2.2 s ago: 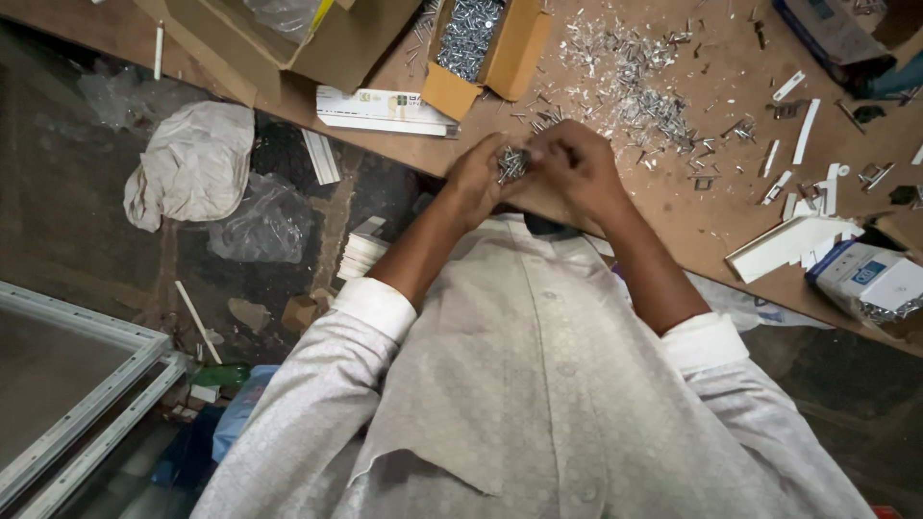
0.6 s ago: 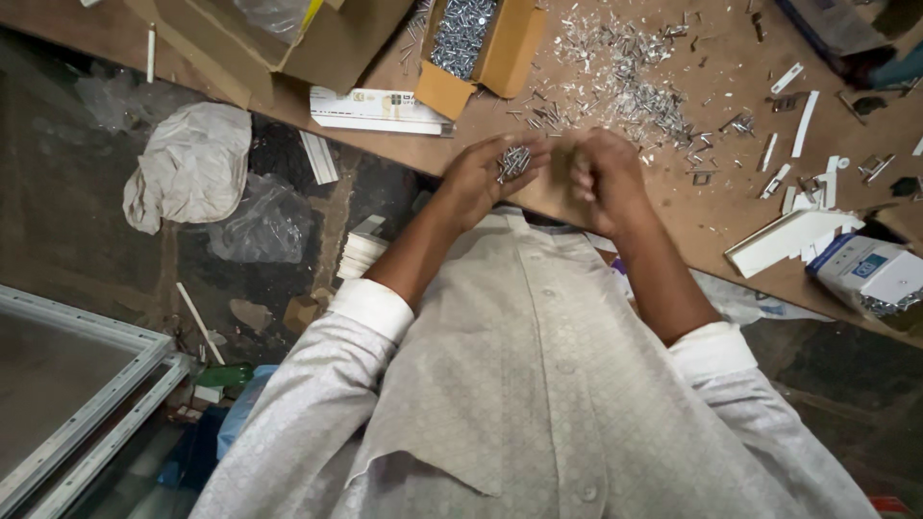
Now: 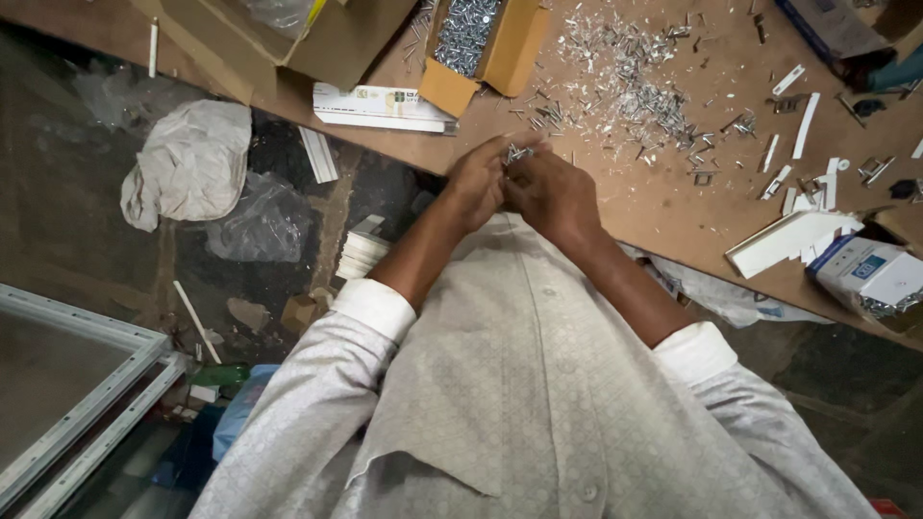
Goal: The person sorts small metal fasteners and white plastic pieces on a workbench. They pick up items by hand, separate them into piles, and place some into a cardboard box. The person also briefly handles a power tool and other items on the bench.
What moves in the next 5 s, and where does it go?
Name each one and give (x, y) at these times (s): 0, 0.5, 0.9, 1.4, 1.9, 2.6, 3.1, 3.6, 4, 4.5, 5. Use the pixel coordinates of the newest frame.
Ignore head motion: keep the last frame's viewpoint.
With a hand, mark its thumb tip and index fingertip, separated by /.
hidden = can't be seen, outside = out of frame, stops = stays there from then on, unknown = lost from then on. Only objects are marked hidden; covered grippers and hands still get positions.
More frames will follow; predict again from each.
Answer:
handful of small screws: (515, 154) (518, 153) (521, 150) (528, 146) (534, 149) (503, 160) (433, 230) (443, 214) (446, 207) (453, 193) (451, 187)
left hand: (505, 138)/(537, 139) (499, 131)/(536, 122) (493, 125)/(536, 115) (500, 131)/(539, 115) (505, 133)/(546, 115) (483, 140)/(515, 138) (409, 218)/(439, 208) (423, 197)/(453, 192) (429, 186)/(459, 185) (436, 175)/(465, 173) (436, 166)/(463, 165)
right hand: (503, 185)/(511, 177) (616, 178)/(611, 181) (551, 192)/(550, 197) (515, 179)/(524, 179) (524, 189)/(528, 193) (596, 177)/(582, 181) unknown

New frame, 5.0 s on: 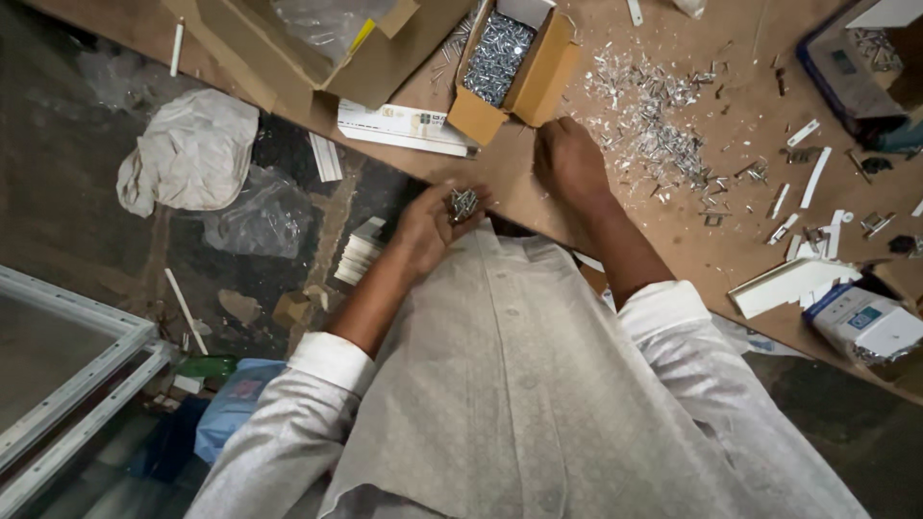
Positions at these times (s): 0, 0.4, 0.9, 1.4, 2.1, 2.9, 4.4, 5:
handful of small screws: (461, 203) (501, 186) hidden hidden hidden hidden hidden hidden
left hand: (448, 181)/(475, 182) (492, 165)/(515, 167) (683, 227)/(704, 189) (485, 240)/(480, 225) (476, 217)/(474, 203) (472, 226)/(472, 211) (503, 198)/(506, 183) (554, 147)/(558, 144)
right hand: (540, 143)/(545, 139) (616, 163)/(593, 159) (694, 156)/(667, 156) (883, 15)/outside (597, 143)/(595, 131) (586, 142)/(577, 128) (601, 145)/(601, 147) (576, 166)/(581, 158)

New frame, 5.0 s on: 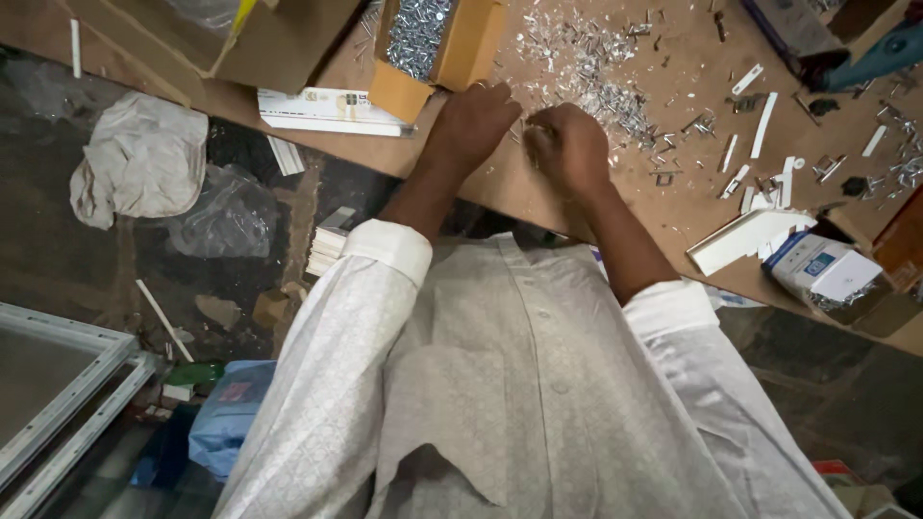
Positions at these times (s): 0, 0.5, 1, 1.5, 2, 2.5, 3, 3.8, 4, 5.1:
small bunch of screws: hidden hidden hidden (561, 175) (569, 144) (555, 172) (550, 172) (565, 181) (565, 182) (544, 173)
left hand: (505, 118)/(509, 114) (486, 130)/(487, 114) (488, 151)/(485, 133) (460, 144)/(454, 124) (489, 145)/(484, 138) (461, 127)/(459, 110) (455, 135)/(452, 127) (468, 124)/(470, 109) (477, 126)/(480, 110) (507, 135)/(505, 127)
right hand: (531, 135)/(536, 127) (526, 104)/(520, 120) (534, 128)/(522, 134) (577, 149)/(555, 155) (592, 112)/(564, 118) (568, 146)/(546, 153) (566, 147)/(539, 151) (577, 155)/(557, 163) (576, 156)/(554, 164) (529, 145)/(526, 152)

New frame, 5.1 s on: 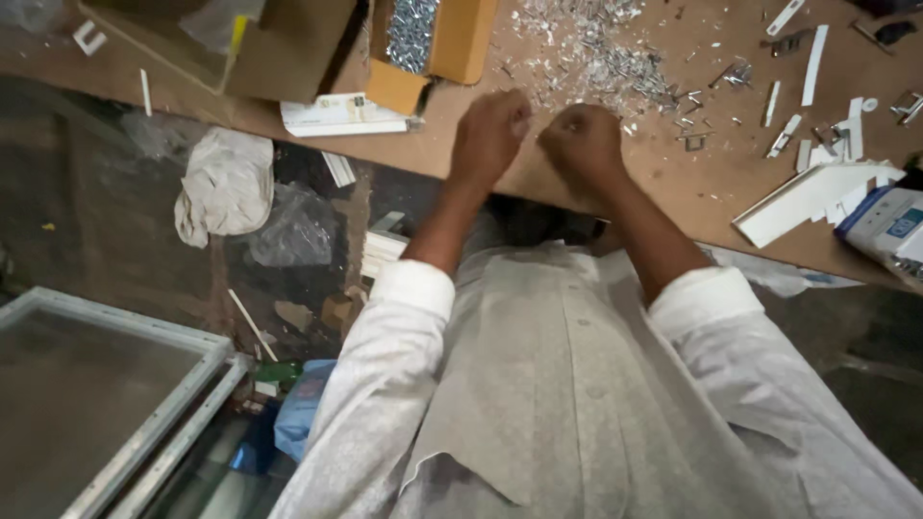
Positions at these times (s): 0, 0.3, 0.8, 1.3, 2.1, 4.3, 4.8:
small bunch of screws: (575, 155) (567, 153) (575, 177) (613, 180) hidden hidden hidden
small orange box of screws: (421, 36) (421, 36) outside outside outside stops
left hand: (528, 119)/(525, 112) (500, 124)/(498, 74) (436, 7)/outside outside (431, 160)/(419, 142) unknown
right hand: (555, 127)/(553, 135) (583, 119)/(567, 130) (590, 148)/(574, 159) (631, 152)/(612, 156) outside (556, 199)/(552, 197) (538, 180)/(541, 177)

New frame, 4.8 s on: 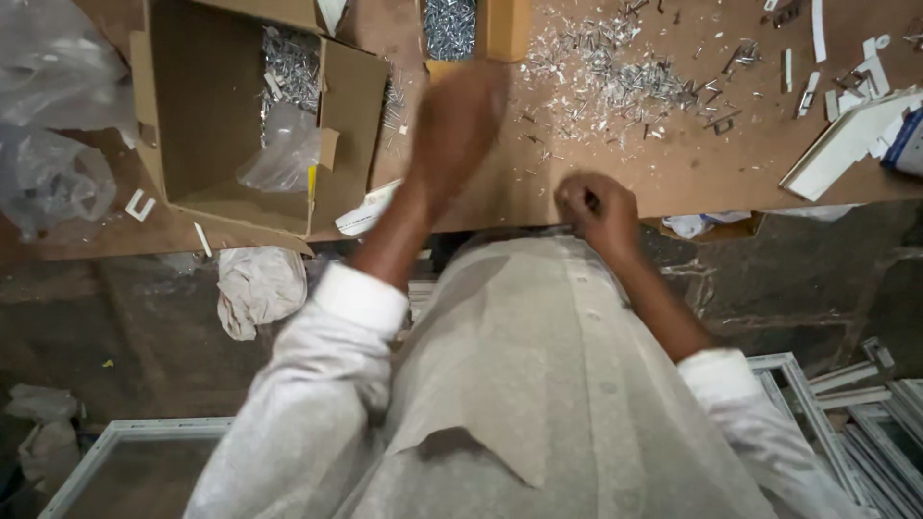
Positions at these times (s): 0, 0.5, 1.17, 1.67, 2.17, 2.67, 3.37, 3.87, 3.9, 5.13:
left hand: (489, 78)/(492, 72) (497, 127)/(494, 129) (517, 123)/(510, 115) (505, 150)/(504, 136) (503, 161)/(503, 160) (521, 151)/(516, 146) (523, 151)/(517, 144) (517, 150)/(513, 149) (515, 150)/(511, 149) (465, 315)/(454, 313)
right hand: (569, 192)/(570, 188) (563, 162)/(569, 152) (614, 148)/(604, 151) outside outside (551, 145)/(553, 143) (614, 168)/(607, 165) (599, 155)/(590, 165) (599, 156)/(589, 165) (653, 72)/(645, 64)

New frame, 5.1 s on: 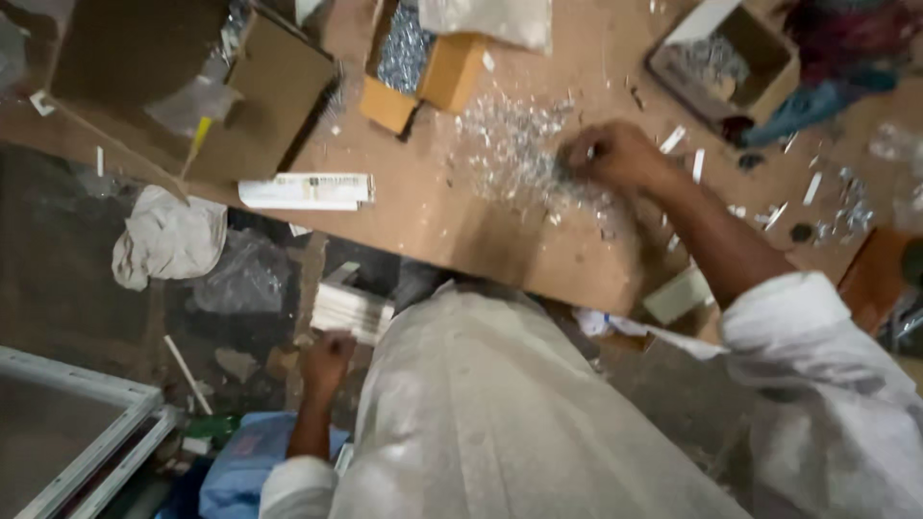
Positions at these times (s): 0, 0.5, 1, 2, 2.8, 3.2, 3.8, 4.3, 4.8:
large open cardboard box: (180, 84) (180, 84) (180, 84) (248, 46) (203, 72) (236, 79) (112, 52) (40, 43) (40, 43)
left hand: (357, 335)/(349, 330) (362, 420)/(357, 414) (345, 372)/(336, 362) (286, 169)/(270, 165) (187, 169)/(162, 140) (167, 75)/(141, 27) outside (308, 158)/(317, 126) (402, 138)/(406, 90)

